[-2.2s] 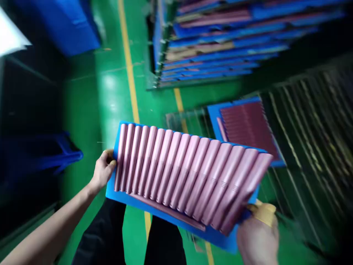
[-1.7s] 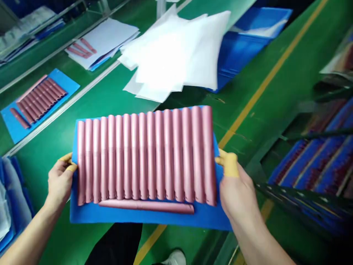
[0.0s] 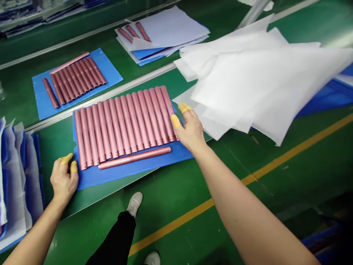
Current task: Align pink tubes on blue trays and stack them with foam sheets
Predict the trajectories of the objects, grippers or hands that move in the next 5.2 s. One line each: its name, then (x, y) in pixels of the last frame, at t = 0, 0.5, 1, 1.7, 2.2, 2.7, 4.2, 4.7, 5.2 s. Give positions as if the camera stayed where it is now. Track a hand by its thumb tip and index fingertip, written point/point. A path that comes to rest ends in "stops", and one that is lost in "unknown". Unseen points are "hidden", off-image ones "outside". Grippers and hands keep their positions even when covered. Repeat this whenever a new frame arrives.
left hand: (73, 161)/(72, 154) (75, 162)/(77, 154) (75, 163)/(79, 155) (78, 163)/(82, 154) (78, 164)/(82, 155) (77, 164)/(81, 154) (79, 165)/(70, 155) (86, 166)/(85, 153) (101, 165)/(101, 150)
right hand: (174, 116)/(177, 105) (160, 111)/(160, 101) (97, 108)/(99, 101) (87, 109)/(86, 103) (106, 106)/(106, 102) (104, 104)/(103, 100) unknown

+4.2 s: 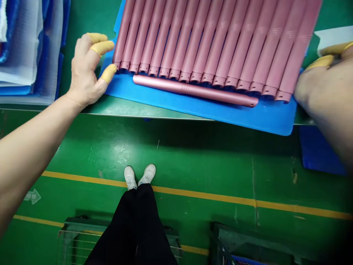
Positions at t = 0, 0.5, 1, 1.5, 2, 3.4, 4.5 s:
left hand: (115, 65)/(110, 45) (125, 70)/(129, 54) (152, 69)/(150, 61) (173, 70)/(166, 64) (185, 80)/(181, 70) (269, 96)/(261, 89) (205, 111)/(225, 104)

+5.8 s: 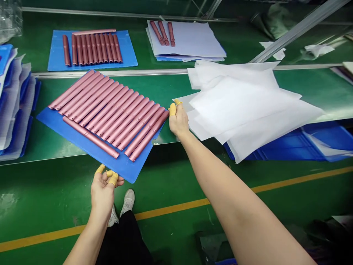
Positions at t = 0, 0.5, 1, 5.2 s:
blue tray of pink tubes: (106, 120) (117, 135) (122, 127) (133, 104)
left hand: (118, 170)/(106, 163) (90, 185)/(85, 171) (63, 145)/(68, 135) (45, 126)/(51, 121)
right hand: (171, 103)/(171, 101) (177, 141)/(176, 142) (158, 163)/(162, 174) (179, 115)/(177, 111)

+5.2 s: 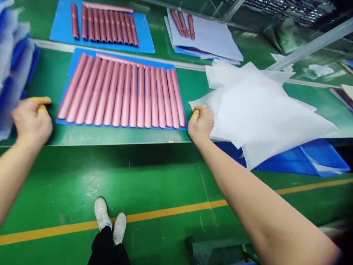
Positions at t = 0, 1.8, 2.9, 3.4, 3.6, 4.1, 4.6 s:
white foam sheet: (265, 114) (303, 105) hidden hidden hidden hidden hidden
right hand: (195, 113)/(192, 109) (223, 127)/(217, 127) unknown

